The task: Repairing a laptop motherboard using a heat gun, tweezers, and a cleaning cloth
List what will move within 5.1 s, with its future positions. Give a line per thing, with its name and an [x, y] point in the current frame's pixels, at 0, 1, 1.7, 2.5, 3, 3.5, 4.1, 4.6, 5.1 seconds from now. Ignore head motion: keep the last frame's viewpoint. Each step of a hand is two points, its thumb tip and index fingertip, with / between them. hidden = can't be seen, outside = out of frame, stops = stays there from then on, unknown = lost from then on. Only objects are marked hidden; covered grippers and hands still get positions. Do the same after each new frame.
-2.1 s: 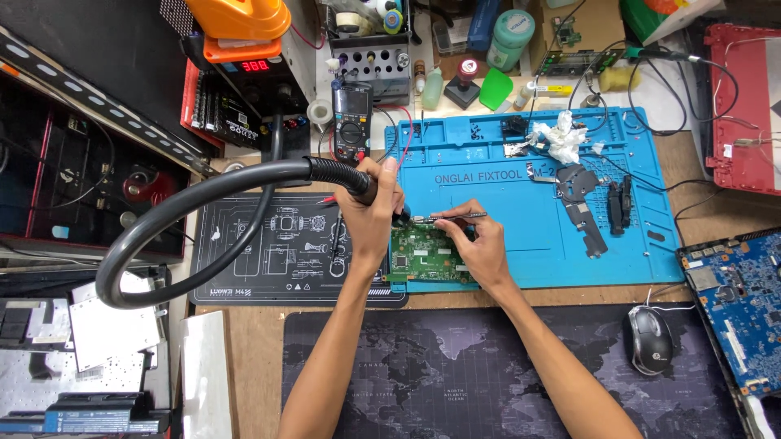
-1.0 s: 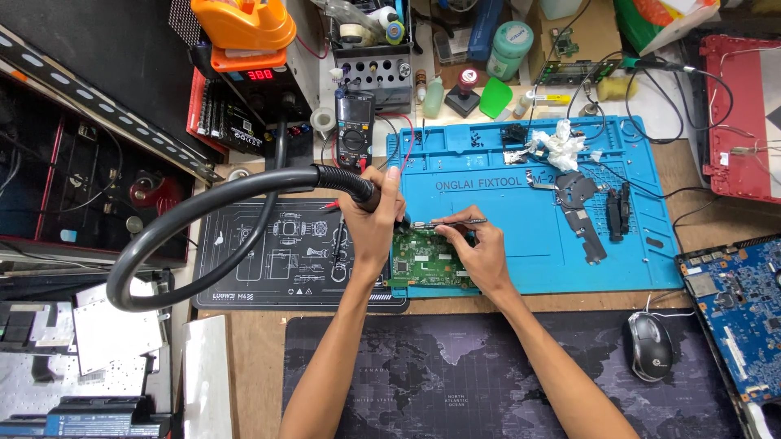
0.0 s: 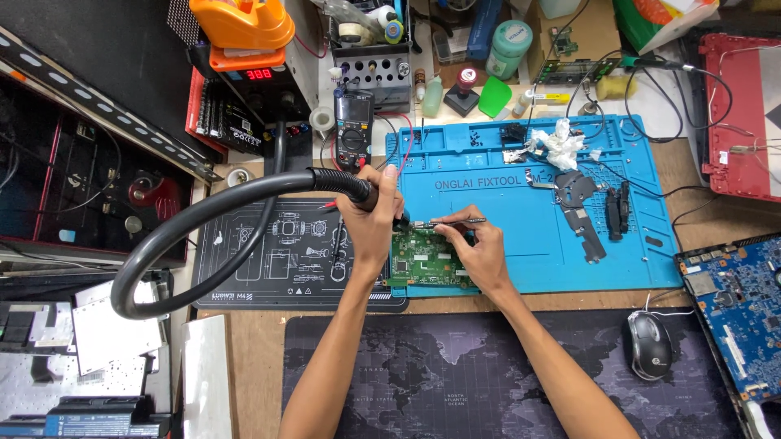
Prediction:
metal tweezers: [453, 221] [453, 222] [516, 145] [520, 176] [459, 227] [459, 226] [458, 225] [456, 225] [462, 218]
right hand: [437, 226]/[442, 223] [437, 225]/[441, 222] [510, 146]/[517, 142] [506, 173]/[509, 170] [442, 232]/[449, 227] [440, 230]/[446, 228] [442, 228]/[446, 226] [441, 228]/[445, 225] [449, 222]/[453, 219]

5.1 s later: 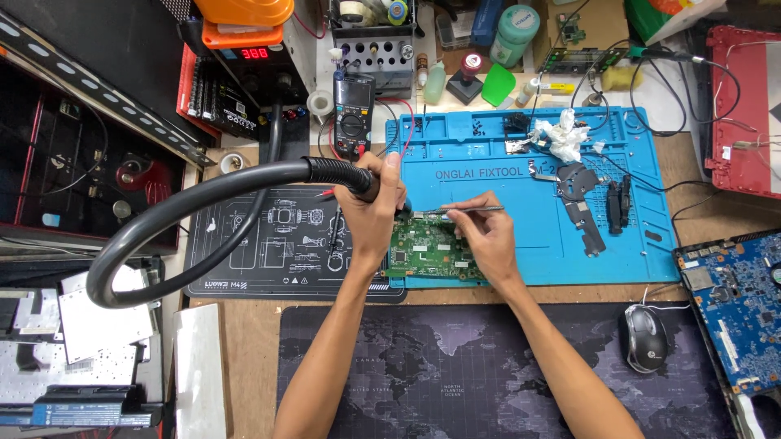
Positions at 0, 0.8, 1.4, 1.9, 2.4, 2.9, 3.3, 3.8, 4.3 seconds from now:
metal tweezers: [464, 209] [526, 139] [522, 139] [513, 173] [462, 215] stops
right hand: [451, 213]/[454, 210] [518, 139]/[523, 135] [514, 138]/[520, 135] [499, 172]/[501, 169] [445, 220]/[453, 216] stops

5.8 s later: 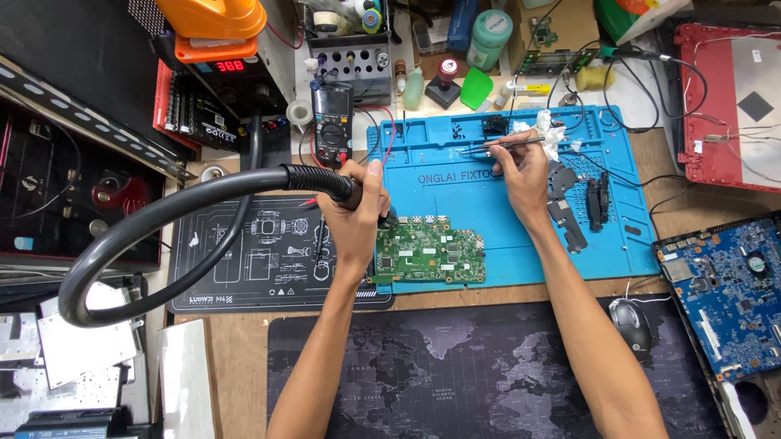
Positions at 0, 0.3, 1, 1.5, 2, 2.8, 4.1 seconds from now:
metal tweezers: [503, 145] [510, 146] [447, 223] [438, 222] [439, 222] [461, 204] [504, 148]
right hand: [493, 145]/[500, 142] [499, 148]/[505, 144] [429, 225]/[435, 223] [423, 225]/[430, 222] [422, 225]/[428, 223] [448, 205]/[453, 203] [491, 147]/[499, 145]

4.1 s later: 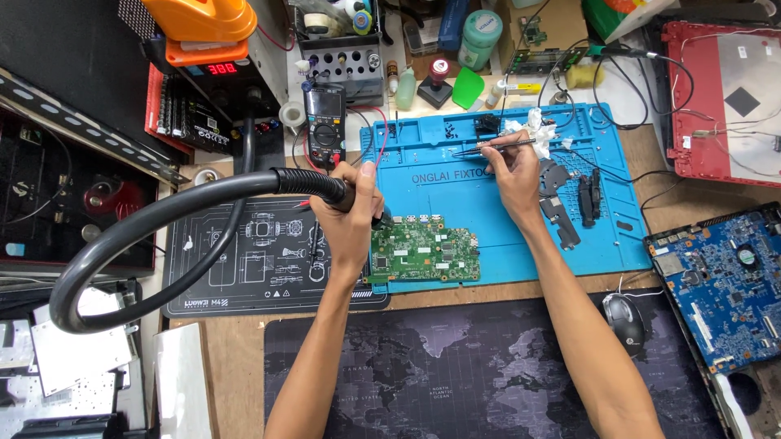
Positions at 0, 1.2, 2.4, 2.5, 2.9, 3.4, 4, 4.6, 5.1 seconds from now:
black heat gun with hose: [342, 194] [339, 190] [330, 195] [326, 197] [325, 199] [330, 205] [331, 265] [393, 291] [330, 272]
metal tweezers: [495, 146] [436, 220] [452, 204] [472, 186] [503, 146] [496, 146] [510, 202] [482, 213] [482, 213]
left hand: [370, 165]/[373, 197] [370, 164]/[373, 198] [361, 164]/[366, 196] [355, 166]/[360, 198] [347, 162]/[357, 198] [347, 166]/[357, 201] [325, 217]/[341, 247] [391, 295]/[400, 263] [352, 347]/[338, 311]
right hand: [483, 145]/[491, 143] [419, 225]/[426, 221] [436, 209]/[440, 205] [460, 188]/[464, 187] [491, 146]/[497, 142] [485, 146]/[493, 142] [508, 185]/[505, 179] [418, 307]/[392, 295] [346, 269]/[333, 271]

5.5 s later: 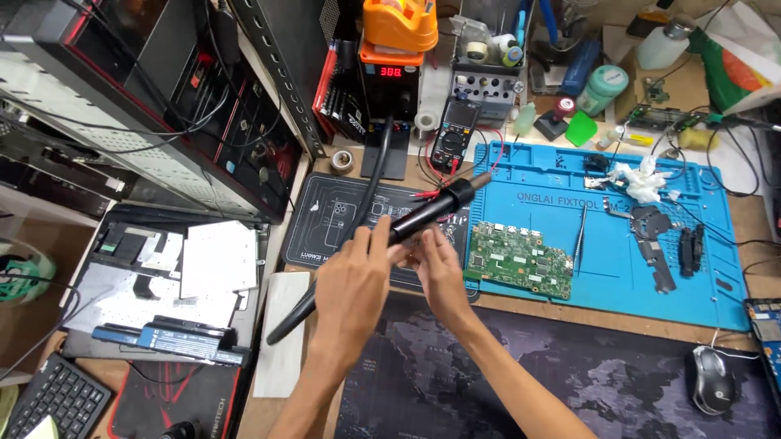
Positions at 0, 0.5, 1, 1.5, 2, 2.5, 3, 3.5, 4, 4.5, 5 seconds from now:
black heat gun with hose: [421, 218] [408, 200] [379, 172] [337, 101] [341, 60] stops
metal tweezers: [580, 239] [580, 239] [580, 239] [580, 239] [580, 239] [580, 239] [580, 239] [577, 229] [583, 222] [559, 126] [513, 104]
left hand: [400, 249]/[384, 220] [391, 234]/[371, 210] [353, 216]/[333, 203] [335, 152]/[331, 162] [343, 95]/[338, 106] [393, 156]/[390, 144] [401, 222]/[414, 198] [435, 225]/[439, 217] stops
right hand: [423, 231]/[403, 229] [344, 277]/[342, 251] [405, 290]/[399, 282] [431, 287]/[399, 281] [390, 298]/[381, 273] [402, 305]/[390, 282] [580, 249]/[584, 238] [577, 245]/[584, 231] [593, 224]/[579, 211] [540, 132]/[545, 127] [509, 104]/[512, 95]

